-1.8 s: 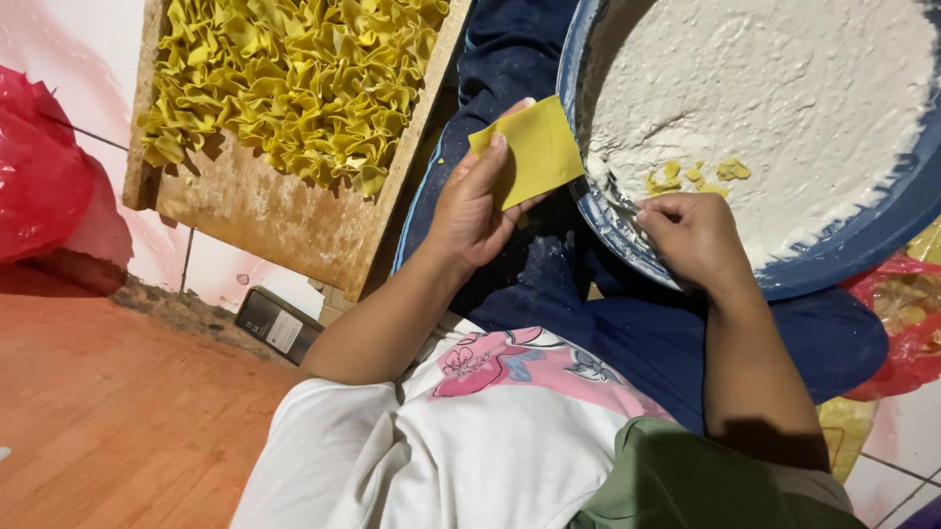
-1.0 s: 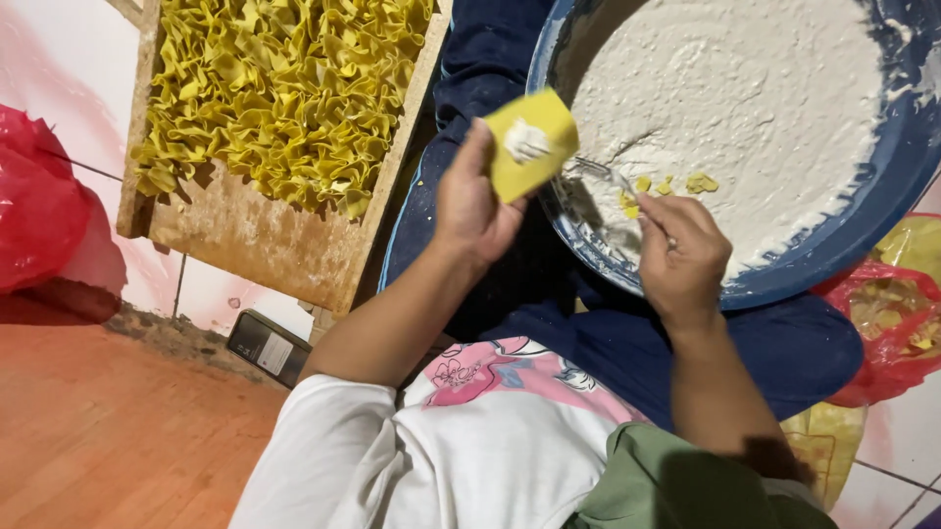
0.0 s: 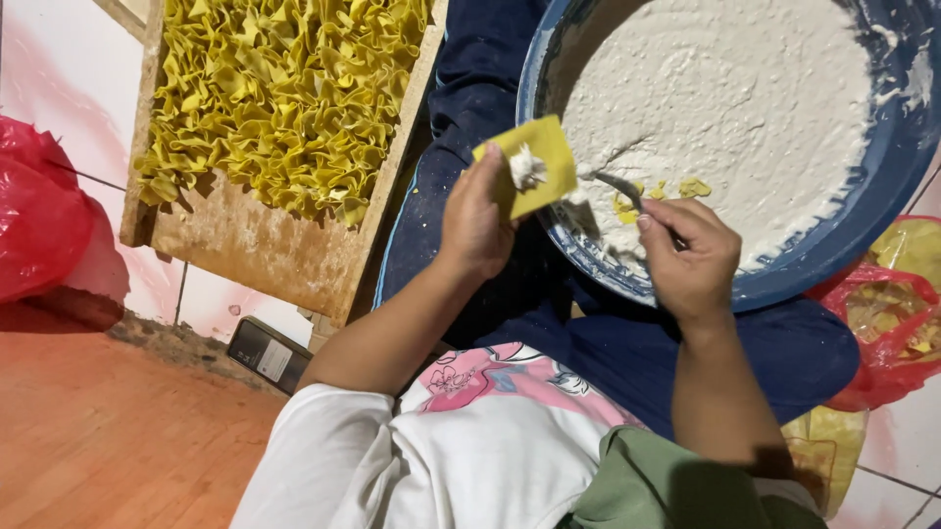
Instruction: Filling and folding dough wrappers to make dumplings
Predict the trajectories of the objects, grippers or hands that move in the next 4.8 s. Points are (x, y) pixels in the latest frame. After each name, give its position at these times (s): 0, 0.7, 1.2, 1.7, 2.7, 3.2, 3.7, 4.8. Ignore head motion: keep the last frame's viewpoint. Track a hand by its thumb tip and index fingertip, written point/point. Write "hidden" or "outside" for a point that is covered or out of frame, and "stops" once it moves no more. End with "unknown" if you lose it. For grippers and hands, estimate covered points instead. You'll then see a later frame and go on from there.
metal fork: (629, 191) (634, 241) (642, 248) (664, 243) (690, 214) (668, 219) (677, 221) (671, 203)
yellow dumpling wrapper: (529, 166) (582, 203) (581, 238) (615, 224) (619, 229) (637, 221) (521, 203) (346, 215)
left hand: (490, 152)/(514, 154) (550, 160)/(563, 199) (589, 178)/(611, 190) (605, 223)/(618, 205) (607, 230)/(611, 204) (618, 238)/(637, 207) (518, 218)/(527, 178) (346, 227)/(339, 227)
right hand: (643, 215)/(642, 204) (614, 226)/(611, 214) (610, 241)/(602, 209) (613, 219)/(628, 215) (649, 220)/(644, 221) (630, 224)/(645, 220) (641, 221)/(646, 210) (646, 202)/(641, 201)

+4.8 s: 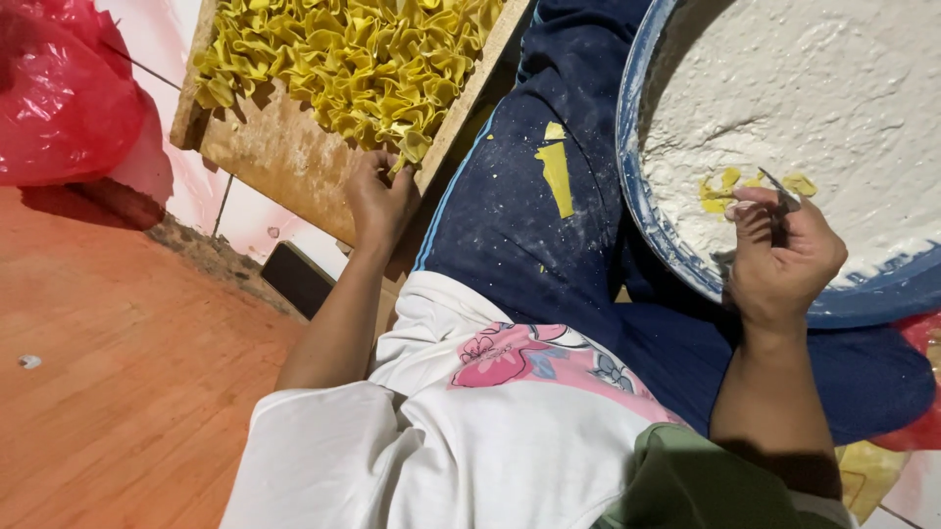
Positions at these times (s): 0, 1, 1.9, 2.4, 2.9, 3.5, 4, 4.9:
metal fork: (779, 198) (765, 223) (769, 216) (769, 215) (767, 212) (765, 205) (602, 88) (633, 167)
stack of yellow wrappers: hidden hidden outside outside outside outside (808, 306) (582, 172)
left hand: (404, 167)/(396, 166) (733, 293)/(738, 297) (738, 292)/(736, 300) (739, 291)/(737, 301) (736, 290)/(740, 294) (734, 287)/(739, 292) (612, 196)/(621, 208) (595, 234)/(590, 250)
right hand: (750, 193)/(743, 191) (936, 306)/outside (871, 366)/(871, 364) outside outside outside (769, 319)/(800, 277) (629, 170)/(615, 186)

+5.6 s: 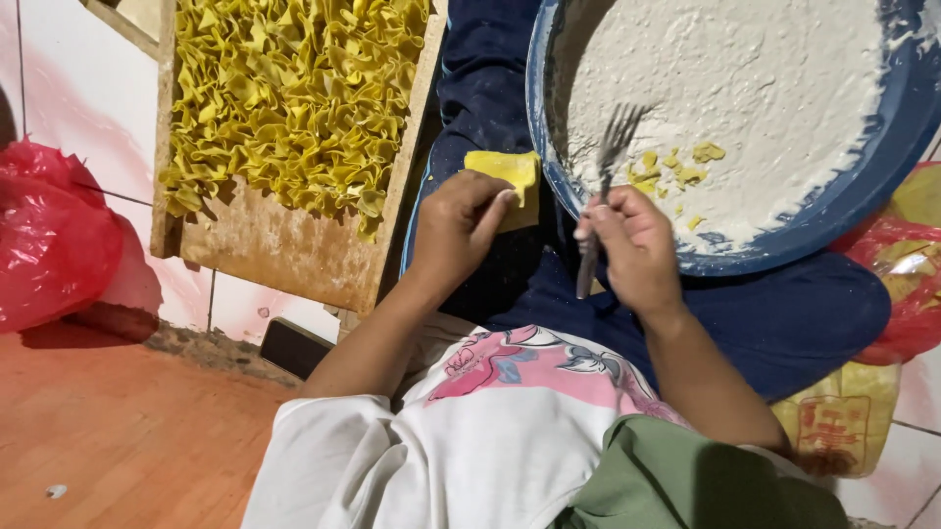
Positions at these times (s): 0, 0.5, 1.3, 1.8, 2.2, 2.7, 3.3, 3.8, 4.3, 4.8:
metal fork: (603, 191) (547, 177) (551, 180) (560, 181) (621, 166) (609, 174) (599, 193) (600, 186) (613, 164) (625, 148)
yellow dumpling wrapper: hidden hidden hidden (488, 196) (456, 178) (487, 186) (479, 170) (492, 154) (561, 153) (526, 124)
left hand: (510, 193)/(512, 193) (497, 189)/(503, 193) (511, 212)/(513, 203) (471, 191)/(479, 192) (406, 156)/(435, 139) (459, 164)/(478, 135) (446, 146)/(468, 129) (455, 133)/(477, 107) (527, 126)/(553, 108) (470, 102)/(503, 98)
right hand: (596, 206)/(592, 211) (513, 208)/(519, 196) (517, 198)/(519, 199) (534, 204)/(533, 209) (629, 210)/(617, 189) (633, 195)/(617, 185) (616, 200)/(609, 192) (615, 187)/(606, 180) (629, 186)/(626, 169) (643, 171)/(640, 155)

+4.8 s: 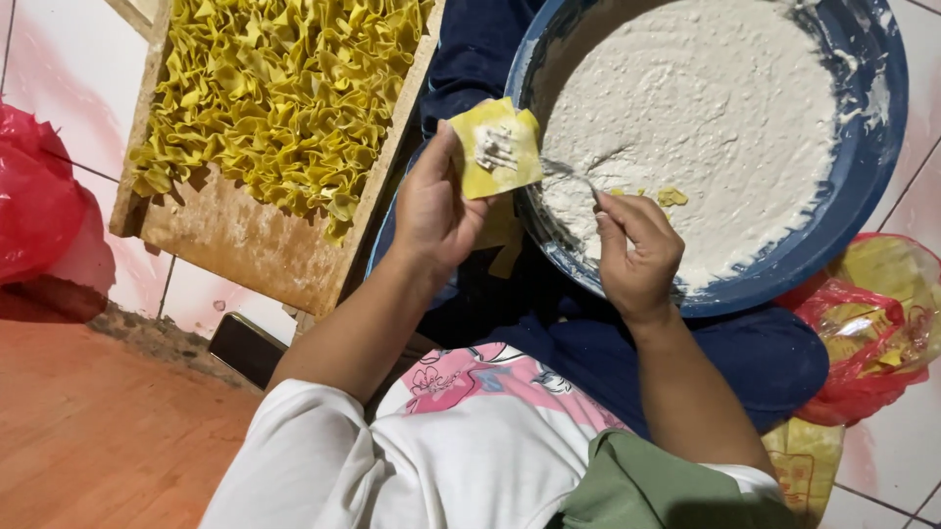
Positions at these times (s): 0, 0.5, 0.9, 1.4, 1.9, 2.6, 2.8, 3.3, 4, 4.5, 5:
metal fork: (585, 184) (605, 242) (651, 250) (626, 264) (674, 213) (657, 225) (642, 229) (639, 226) (670, 196) (663, 194) (659, 199)
yellow dumpling wrapper: (496, 150) (570, 217) (583, 218) (584, 228) (592, 215) (599, 218) (605, 211) (587, 219) (297, 240) (315, 240) (325, 227)
left hand: (444, 122)/(477, 122) (561, 176)/(568, 207) (569, 185)/(597, 189) (594, 228)/(595, 206) (575, 214)/(585, 195) (587, 219)/(595, 200) (585, 226)/(606, 200) (584, 228)/(605, 187) (298, 246)/(292, 249) (308, 252)/(306, 254) (300, 226)/(297, 228)
right hand: (601, 207)/(599, 192) (594, 227)/(597, 216) (597, 218)/(610, 207) (586, 227)/(597, 221) (631, 221)/(631, 206) (588, 245)/(618, 222) (596, 224)/(619, 209) (609, 222)/(614, 209) (637, 193)/(632, 183) (632, 194)/(626, 187) (625, 196)/(626, 189)

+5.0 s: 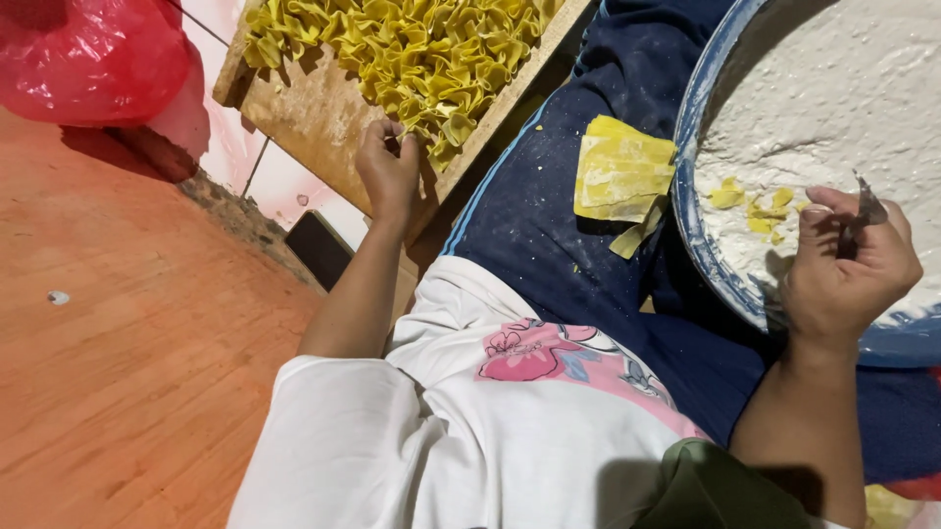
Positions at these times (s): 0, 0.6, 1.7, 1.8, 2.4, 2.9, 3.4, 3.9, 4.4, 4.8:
metal fork: (862, 213) (815, 186) (648, 200) (668, 212) (905, 259) (899, 263) (830, 256) (898, 244) (858, 243) (846, 224)
torn yellow wrapper strip: (634, 235) (634, 235) (612, 216) (613, 206) hidden hidden (731, 248) (782, 225) (794, 211) (783, 209)
left hand: (405, 136)/(404, 138) (491, 138)/(492, 127) (603, 219)/(601, 215) (599, 211)/(599, 205) (663, 271)/(664, 265) (689, 264)/(707, 255) (731, 249)/(749, 216) (793, 222)/(790, 209) (790, 207)/(774, 199) (818, 228)/(807, 189)
right hand: (814, 199)/(817, 190) (808, 210)/(820, 184) (632, 225)/(644, 244) (647, 227)/(650, 231) (855, 242)/(852, 239) (850, 243)/(851, 238) (768, 251)/(788, 236) (837, 230)/(827, 227) (816, 222)/(831, 215) (818, 218)/(823, 213)

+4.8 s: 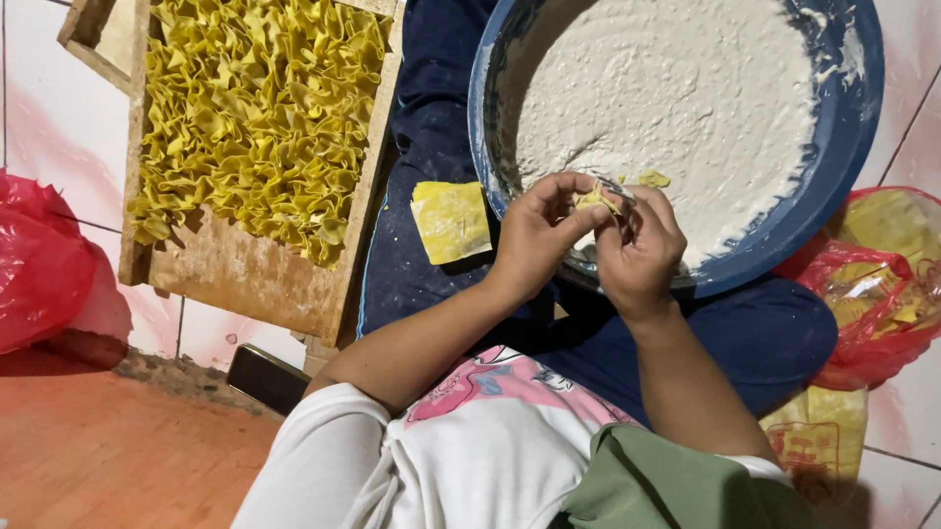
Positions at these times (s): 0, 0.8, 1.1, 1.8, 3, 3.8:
metal fork: (620, 198) (651, 183) (637, 194) (623, 197) (627, 187) (638, 204)
torn yellow wrapper strip: (594, 200) (624, 190) (618, 190) (611, 183) (605, 184) (615, 198)
left hand: (605, 208)/(589, 182) (600, 199)/(605, 180) (607, 194)/(607, 175) (612, 187)/(619, 165) (594, 179)/(600, 176) (591, 183)/(567, 193)
right hand: (598, 202)/(604, 196) (631, 186)/(631, 197) (604, 190)/(611, 192) (607, 180)/(609, 206) (600, 194)/(603, 182) (602, 204)/(632, 209)

